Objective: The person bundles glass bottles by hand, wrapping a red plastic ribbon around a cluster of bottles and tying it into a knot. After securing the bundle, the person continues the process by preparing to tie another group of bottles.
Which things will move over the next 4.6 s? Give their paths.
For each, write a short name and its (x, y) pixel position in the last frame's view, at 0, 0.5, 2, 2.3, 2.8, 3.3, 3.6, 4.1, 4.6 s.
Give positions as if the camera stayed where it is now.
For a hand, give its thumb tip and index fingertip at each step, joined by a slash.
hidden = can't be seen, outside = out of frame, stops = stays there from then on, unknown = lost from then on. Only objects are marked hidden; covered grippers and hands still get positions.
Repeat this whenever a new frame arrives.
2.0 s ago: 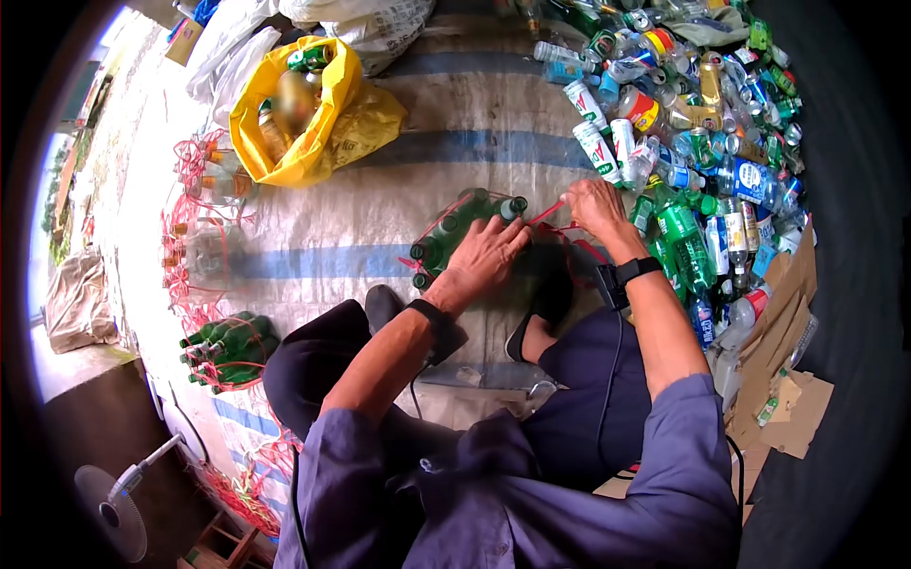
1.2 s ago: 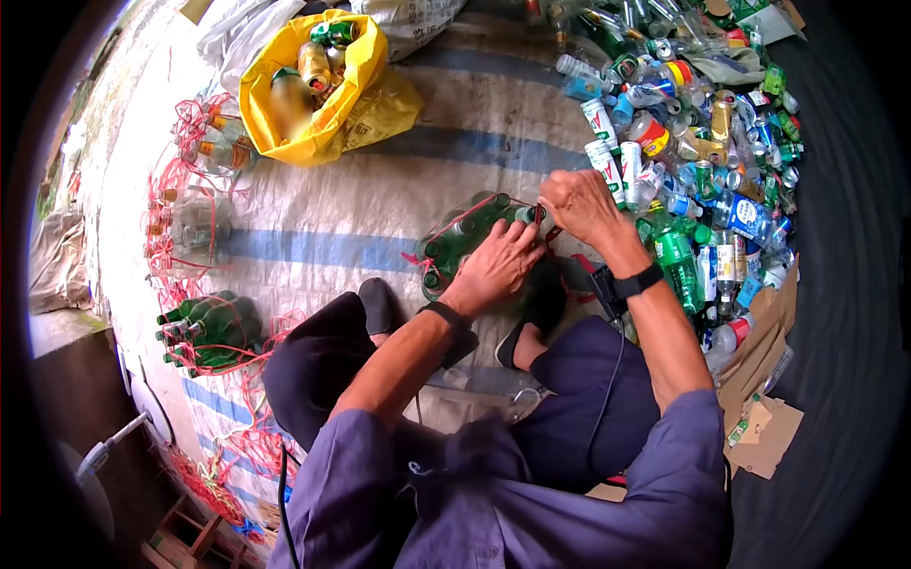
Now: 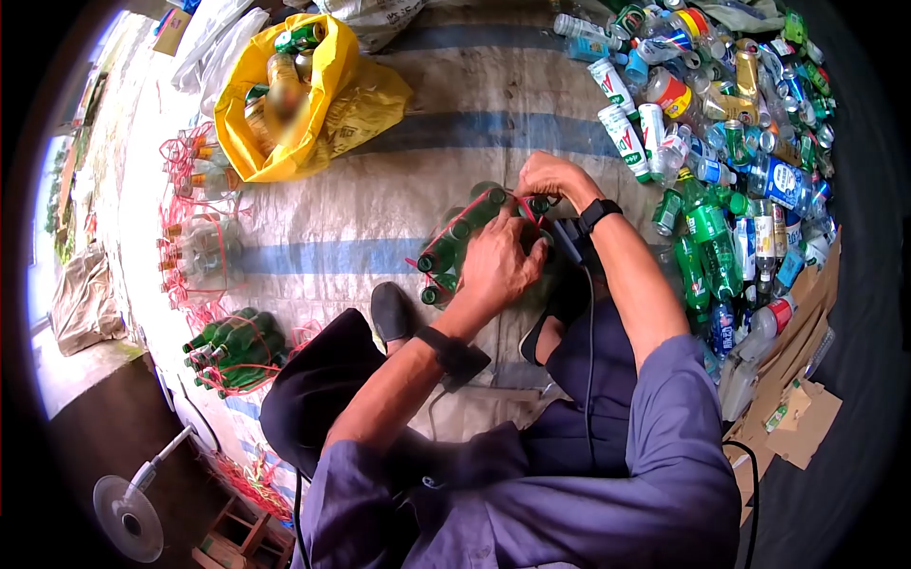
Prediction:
red plastic ribbon: (524, 208) (523, 209) (524, 227) (523, 227) (523, 236) (518, 230) (520, 231) (530, 237) (529, 237)
left hand: (541, 241)/(525, 225) (536, 232)/(528, 220) (506, 253)/(504, 254) (502, 251)/(507, 255) (505, 253)/(507, 254) (499, 247)/(498, 247) (504, 253)/(501, 248) (497, 290)/(491, 298) (474, 307)/(475, 308)
right hand: (515, 195)/(535, 188) (520, 190)/(528, 187) (530, 187)/(541, 185) (533, 185)/(554, 187) (526, 221)/(537, 197) (534, 231)/(542, 196) (538, 231)/(544, 192) (556, 218)/(560, 214) (557, 225)/(564, 227)

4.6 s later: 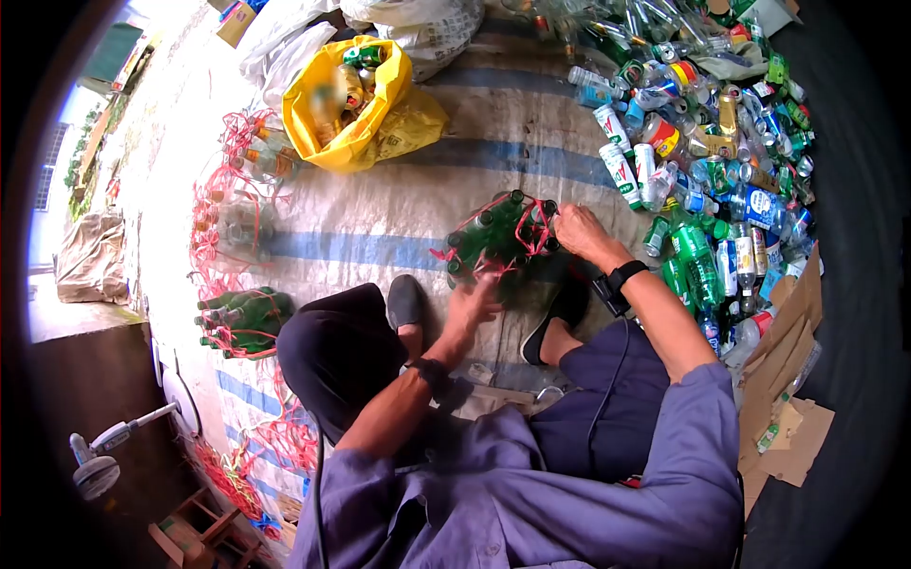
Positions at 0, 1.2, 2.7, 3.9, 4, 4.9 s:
red plastic ribbon: (537, 226) (538, 234) (558, 291) (569, 273) (567, 273) (562, 276)
left hand: (489, 273)/(488, 284) (495, 286)/(469, 274) (545, 302)/(529, 254) (554, 283)/(526, 243) (552, 284)/(530, 243) (517, 284)/(478, 247)
right hand: (558, 216)/(564, 221) (562, 223)/(565, 232) (571, 298)/(568, 298) (588, 273)/(592, 278) (587, 271)/(591, 276) (586, 279)/(589, 282)

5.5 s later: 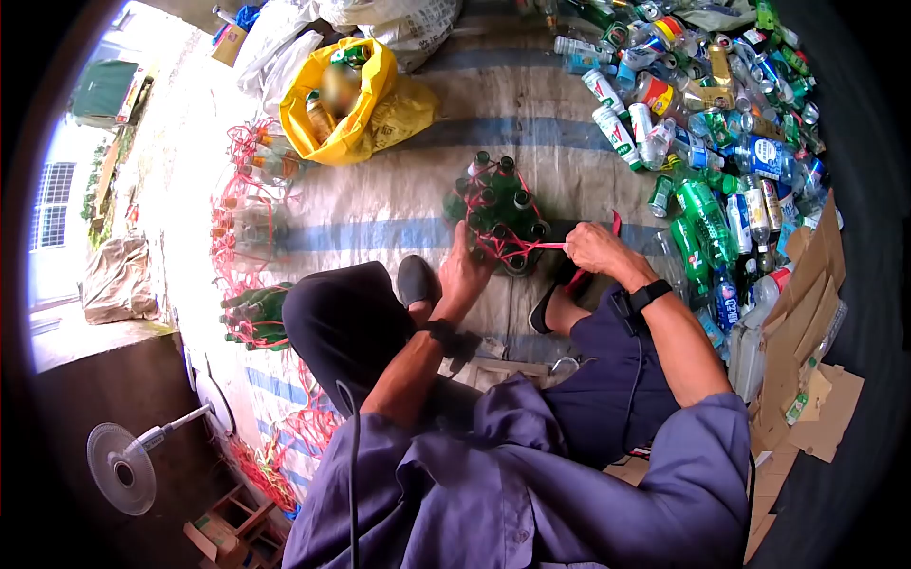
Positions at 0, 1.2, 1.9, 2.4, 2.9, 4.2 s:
bundle of green glass bottles: (498, 212) (498, 209) (496, 206) (495, 205) (491, 202) (482, 200)
red plastic ribbon: (547, 246) (553, 240) (555, 245) (557, 241) (553, 244) (535, 213)
left hand: (493, 251)/(460, 218) (529, 237)/(525, 228) (534, 245)/(529, 209) (531, 238)/(531, 210) (526, 233)/(527, 203) (530, 230)/(526, 207)
right hand: (574, 249)/(580, 250) (574, 242)/(578, 242) (576, 248)/(580, 250) (577, 248)/(584, 248) (574, 242)/(583, 250) (539, 209)/(551, 204)

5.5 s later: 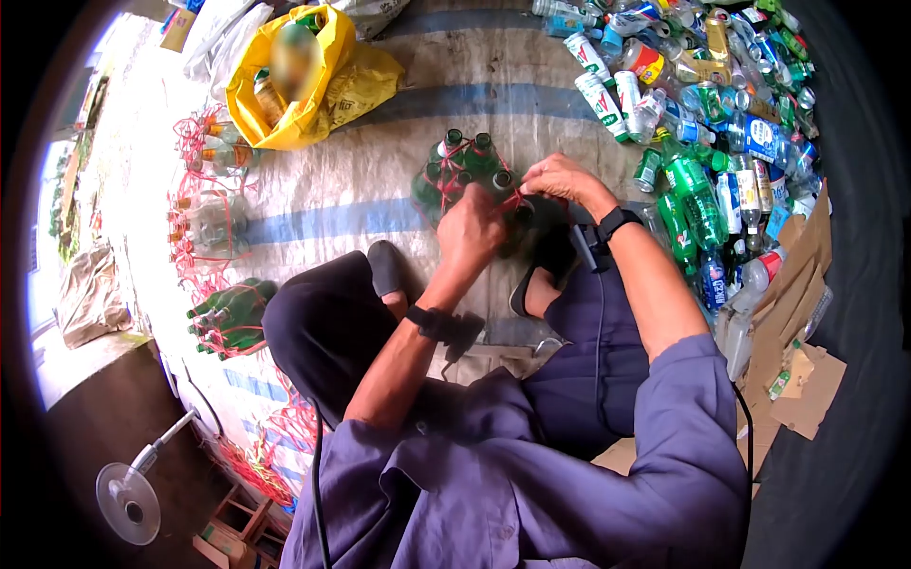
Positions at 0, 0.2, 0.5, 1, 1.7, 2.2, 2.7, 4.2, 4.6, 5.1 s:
bundle of green glass bottles: (468, 188) (477, 191) (477, 191) (477, 191) (477, 191) (477, 191) (478, 192) (458, 189) (450, 193) (450, 193)
red plastic ribbon: (514, 201) (507, 204) (508, 207) (505, 209) (504, 211) (505, 206) (510, 204) (528, 178) (496, 183) (493, 179)
left hand: (494, 209)/(485, 201) (483, 215)/(474, 206) (482, 215)/(472, 210) (482, 216)/(469, 214) (476, 221)/(475, 219) (486, 225)/(475, 215) (477, 212)/(474, 201) (514, 240)/(515, 199) (511, 236)/(509, 199) (511, 232)/(505, 199)
right hand: (526, 185)/(527, 186) (521, 185)/(524, 187) (523, 190)/(533, 194) (526, 193)/(529, 193) (531, 196)/(533, 194) (531, 195)/(534, 191) (530, 181)/(536, 182) (540, 157)/(553, 158) (502, 166)/(509, 166) (484, 150)/(487, 149)

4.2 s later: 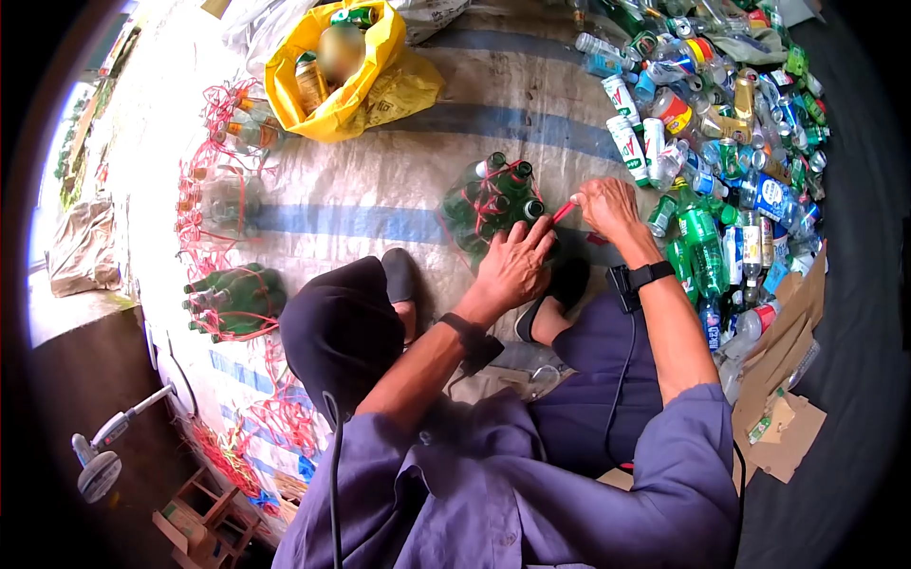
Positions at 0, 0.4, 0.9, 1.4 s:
red plastic ribbon: (562, 212) (538, 213) (529, 207) (540, 196)
right hand: (577, 193)/(588, 196) (547, 198)/(552, 199) (525, 178)/(527, 177) (545, 180)/(552, 179)

